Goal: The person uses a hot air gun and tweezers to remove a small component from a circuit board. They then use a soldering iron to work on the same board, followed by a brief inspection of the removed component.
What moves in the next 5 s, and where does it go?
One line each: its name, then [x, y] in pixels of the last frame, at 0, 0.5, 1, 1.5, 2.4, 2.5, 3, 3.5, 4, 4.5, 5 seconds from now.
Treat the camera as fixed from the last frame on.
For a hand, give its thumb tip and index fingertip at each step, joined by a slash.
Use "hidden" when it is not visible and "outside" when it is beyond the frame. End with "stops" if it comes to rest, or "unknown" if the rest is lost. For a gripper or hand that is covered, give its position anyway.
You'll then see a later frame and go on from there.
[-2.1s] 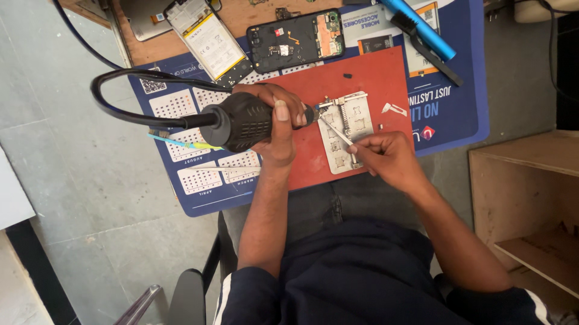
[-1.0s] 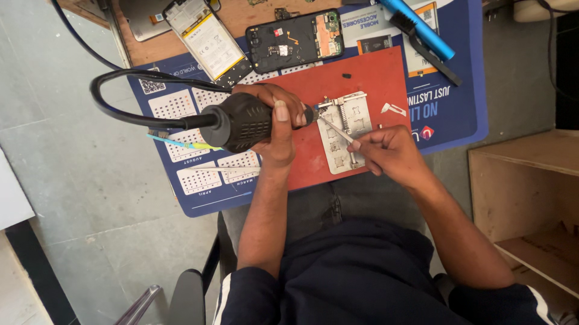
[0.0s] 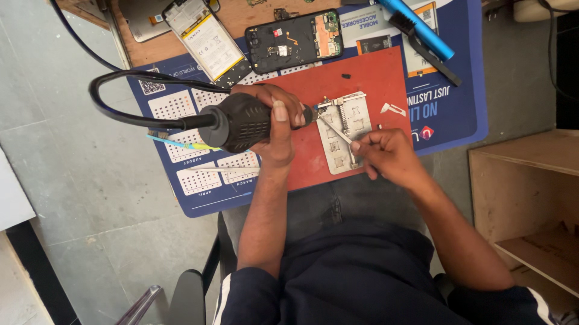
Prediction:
black hot air gun: [247, 122] [248, 122] [247, 122] [243, 124] [248, 122] [247, 122] [244, 123] [243, 124] [241, 126] [223, 130] [214, 140]
silver metal tweezers: [349, 142] [350, 142] [348, 142] [349, 143] [348, 143] [348, 142] [349, 142] [349, 142] [358, 141] [395, 112] [408, 95]
tiny silver component: hidden hidden hidden hidden hidden hidden hidden hidden [330, 116] [373, 85] [387, 64]
left hand: [281, 99]/[268, 99] [281, 101]/[268, 100] [280, 100]/[269, 100] [277, 103]/[266, 102] [281, 101]/[267, 99] [281, 101]/[268, 99] [278, 101]/[267, 100] [276, 101]/[265, 102] [274, 105]/[262, 104] [245, 107]/[236, 102] [233, 113]/[227, 106]
right hand: [353, 144]/[357, 157] [355, 143]/[359, 157] [353, 145]/[356, 155] [354, 147]/[357, 160] [354, 146]/[357, 154] [354, 146]/[357, 155] [354, 146]/[357, 156] [356, 146]/[357, 154] [364, 146]/[363, 151] [406, 126]/[405, 132] [411, 109]/[421, 110]

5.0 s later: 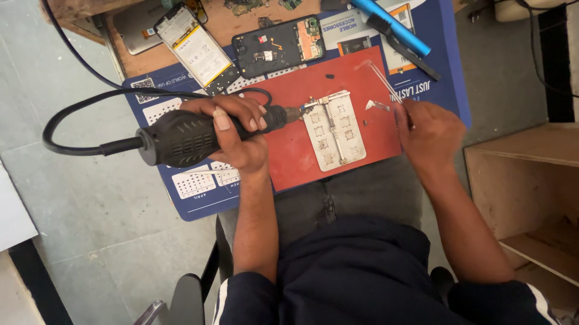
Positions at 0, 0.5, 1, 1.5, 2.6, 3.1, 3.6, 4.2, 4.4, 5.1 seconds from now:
black hot air gun: [201, 136] [204, 140] [197, 153] outside outside outside outside stops
silver metal tweezers: [391, 92] [390, 102] [406, 111] [414, 120] [432, 129] [430, 127] [490, 100] [394, 129] [404, 134] [317, 163]
tiny silver component: [368, 63] [365, 77] stops
left hand: [220, 112]/[214, 106] [221, 114]/[213, 107] [203, 128]/[204, 114] outside outside outside outside/[35, 2] [188, 180]/[182, 171] [267, 218]/[253, 215] [313, 216]/[304, 214]
right hand: [396, 105]/[404, 105] [390, 114]/[402, 111] [409, 122]/[419, 120] [424, 123]/[429, 120] [438, 130]/[442, 129] [436, 129]/[440, 126] [476, 123]/[475, 109] [400, 151]/[382, 144] [391, 146]/[388, 132] [330, 180]/[316, 167]

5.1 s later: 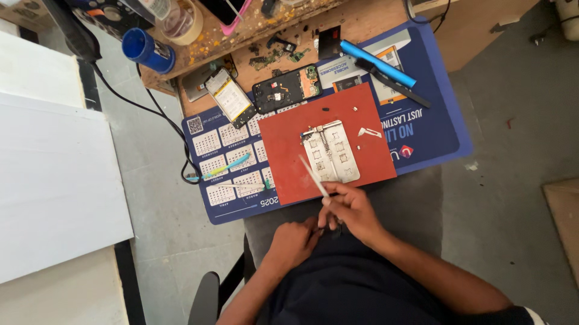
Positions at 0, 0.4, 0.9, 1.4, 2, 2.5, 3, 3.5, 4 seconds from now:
silver metal tweezers: [318, 182] [334, 178] [336, 176] [346, 177] [427, 139] [418, 139] [404, 141] [412, 138] [417, 134]
left hand: [320, 234]/[313, 231] [317, 235]/[310, 236] [317, 235]/[310, 236] [317, 235]/[310, 236] [318, 234]/[310, 236] [318, 233]/[310, 236] [318, 234]/[311, 235] [248, 273]/[261, 262] [260, 201]/[240, 141]
right hand: [327, 198]/[318, 187] [338, 191]/[330, 179] [346, 182]/[333, 174] [354, 183]/[340, 174] [407, 158]/[417, 133] [397, 168]/[401, 144] [390, 164]/[390, 143] [408, 163]/[401, 142] [415, 154]/[408, 137]

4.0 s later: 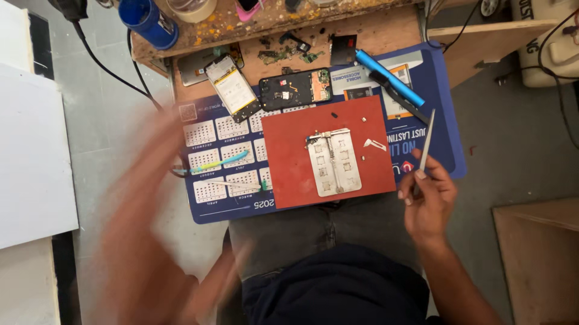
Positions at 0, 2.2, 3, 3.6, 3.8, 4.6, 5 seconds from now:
silver metal tweezers: [425, 152] [285, 162] stops
blue-handled soldering iron: hidden hidden [372, 167] [354, 177] [352, 176] stops
left hand: [295, 207]/[281, 139] [297, 244]/[310, 217] [258, 303]/[253, 290] [258, 309]/[253, 294] stops
right hand: [419, 171]/[413, 153] outside [366, 169]/[371, 162] [351, 177]/[354, 171] stops

